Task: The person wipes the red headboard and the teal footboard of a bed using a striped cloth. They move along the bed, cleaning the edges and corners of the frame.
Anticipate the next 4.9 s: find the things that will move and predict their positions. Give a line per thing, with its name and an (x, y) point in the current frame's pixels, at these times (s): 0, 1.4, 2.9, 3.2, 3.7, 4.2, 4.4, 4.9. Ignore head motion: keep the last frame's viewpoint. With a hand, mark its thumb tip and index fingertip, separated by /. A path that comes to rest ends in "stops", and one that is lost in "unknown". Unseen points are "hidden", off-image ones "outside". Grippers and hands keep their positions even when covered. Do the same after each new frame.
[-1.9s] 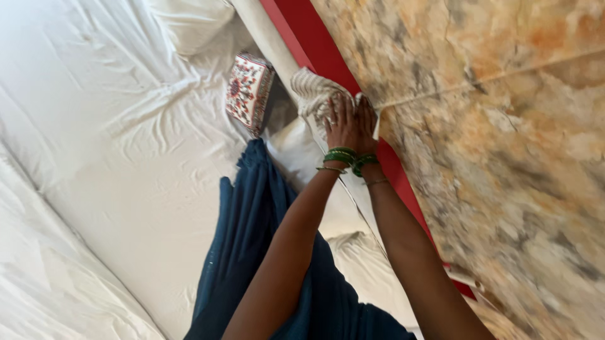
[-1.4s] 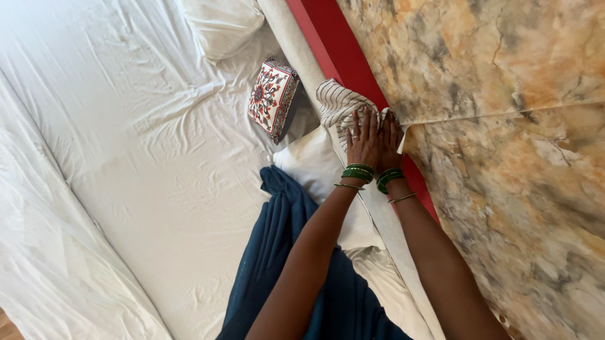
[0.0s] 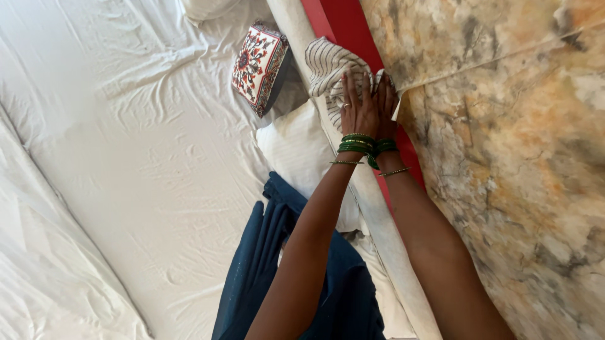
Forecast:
striped white cloth: (339, 77) (366, 150) (396, 155) (387, 142) (383, 129) (399, 174) (400, 176) (388, 144)
left hand: (377, 99)/(365, 74) (390, 160)/(375, 146) (415, 183)/(407, 158) (414, 162)/(399, 138) (410, 149)/(393, 129) (420, 197)/(412, 180) (425, 200)/(414, 180) (414, 166)/(402, 147)
right hand: (365, 101)/(379, 77) (383, 159)/(389, 138) (405, 228)/(429, 201) (403, 213)/(420, 186) (397, 199)/(408, 181) (415, 238)/(429, 217) (417, 239)/(426, 219) (409, 211)/(420, 186)

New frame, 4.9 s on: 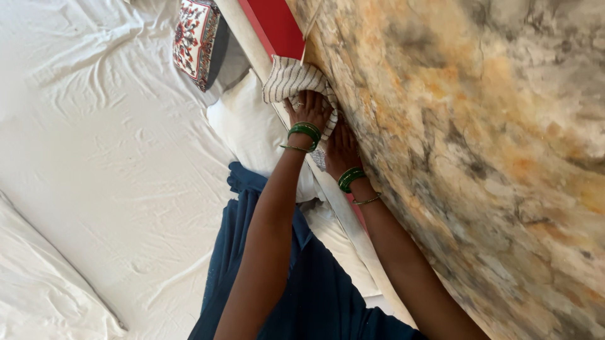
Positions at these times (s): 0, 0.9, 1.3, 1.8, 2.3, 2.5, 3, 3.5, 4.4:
striped white cloth: (302, 88) (300, 89) (329, 142) (361, 200) (365, 209) (366, 211) (383, 267) (411, 305) (407, 272)
left hand: (330, 108)/(319, 92) (326, 109)/(316, 94) (337, 165)/(336, 148) (362, 222)/(378, 218) (369, 229)/(371, 225) (369, 231)/(374, 226) (377, 288)/(391, 282) (394, 313)/(407, 313) (403, 274)/(412, 270)
right hand: (328, 151)/(336, 126) (328, 147)/(333, 129) (342, 190)/(355, 167) (362, 238)/(383, 230) (364, 249)/(386, 234) (364, 255)/(385, 236) (382, 298)/(404, 286) (407, 329)/(439, 331) (391, 290)/(419, 289)

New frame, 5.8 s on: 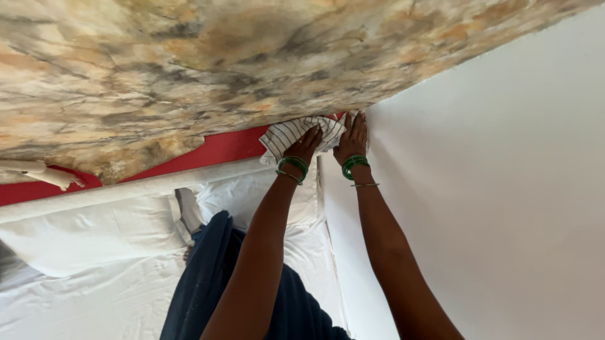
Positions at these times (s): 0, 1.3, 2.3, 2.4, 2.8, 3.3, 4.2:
striped white cloth: (302, 133) (321, 127) (315, 129) (309, 130) (243, 147) (221, 157) (168, 172)
left hand: (311, 146)/(321, 130) (315, 146)/(329, 132) (299, 152)/(320, 139) (290, 154)/(311, 139) (223, 181)/(236, 152) (217, 188)/(219, 157) (185, 194)/(166, 170)
right hand: (336, 145)/(352, 113) (333, 142)/(354, 127) (342, 138)/(360, 119) (337, 137)/(359, 119) (280, 141)/(310, 140) (265, 148)/(294, 140) (176, 184)/(183, 159)

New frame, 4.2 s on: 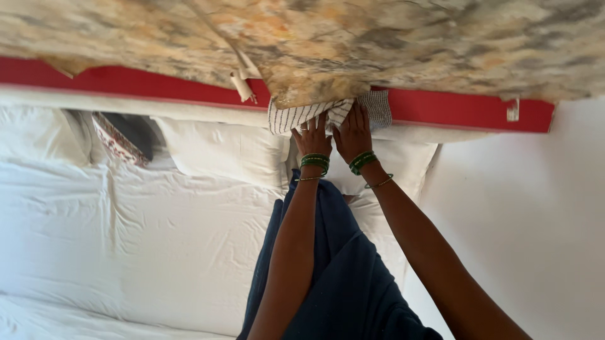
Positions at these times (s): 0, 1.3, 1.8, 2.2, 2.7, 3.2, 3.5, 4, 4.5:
striped white cloth: (326, 113) (224, 117) (166, 106) (132, 84) (134, 86) (133, 88) (133, 93) (100, 92) (94, 91)
left hand: (329, 139)/(324, 111) (241, 139)/(218, 124) (182, 126)/(170, 105) (164, 88)/(148, 80) (165, 83)/(153, 81) (169, 83)/(156, 79) (173, 94)/(160, 86) (133, 85)/(125, 83) (122, 84)/(119, 82)
right hand: (332, 127)/(346, 104) (264, 124)/(253, 98) (199, 120)/(184, 102) (181, 109)/(163, 88) (181, 103)/(164, 85) (183, 106)/(163, 86) (177, 118)/(149, 87) (142, 101)/(111, 85) (135, 100)/(107, 85)

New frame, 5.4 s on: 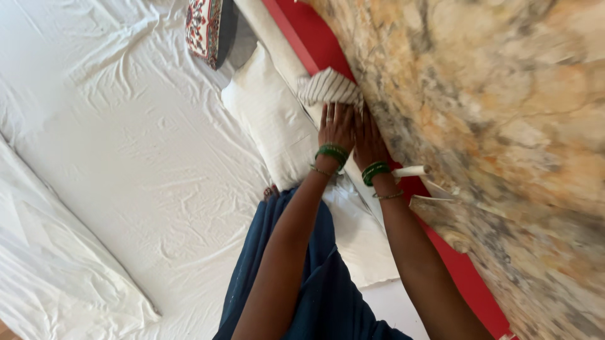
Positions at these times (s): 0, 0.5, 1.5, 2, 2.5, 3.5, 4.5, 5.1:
striped white cloth: (332, 93) (329, 76) (342, 110) (339, 101) (339, 100) (198, 191) outside outside
left hand: (353, 124)/(351, 104) (349, 104)/(349, 87) (359, 141)/(359, 120) (353, 119)/(354, 109) (351, 124)/(355, 106) (207, 223)/(188, 199) outside outside
right hand: (359, 138)/(359, 109) (352, 125)/(349, 96) (369, 157)/(367, 126) (365, 152)/(362, 118) (359, 145)/(362, 113) (221, 213)/(226, 197) outside outside

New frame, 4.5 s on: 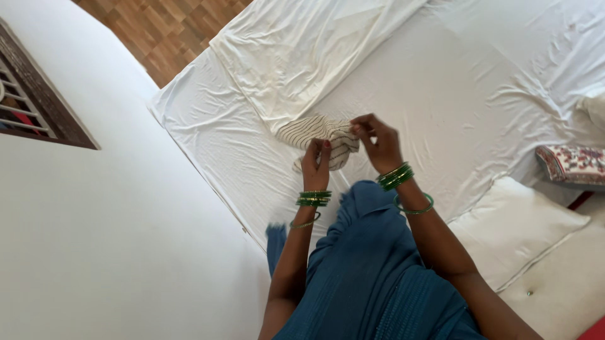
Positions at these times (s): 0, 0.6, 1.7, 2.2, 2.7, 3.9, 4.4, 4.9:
striped white cloth: (321, 138) (258, 44) outside outside outside outside outside outside
left hand: (326, 142)/(329, 149) (263, 60)/(249, 56) outside outside outside outside outside outside
right hand: (357, 126)/(354, 123) (250, 33)/(251, 32) outside outside outside outside outside outside

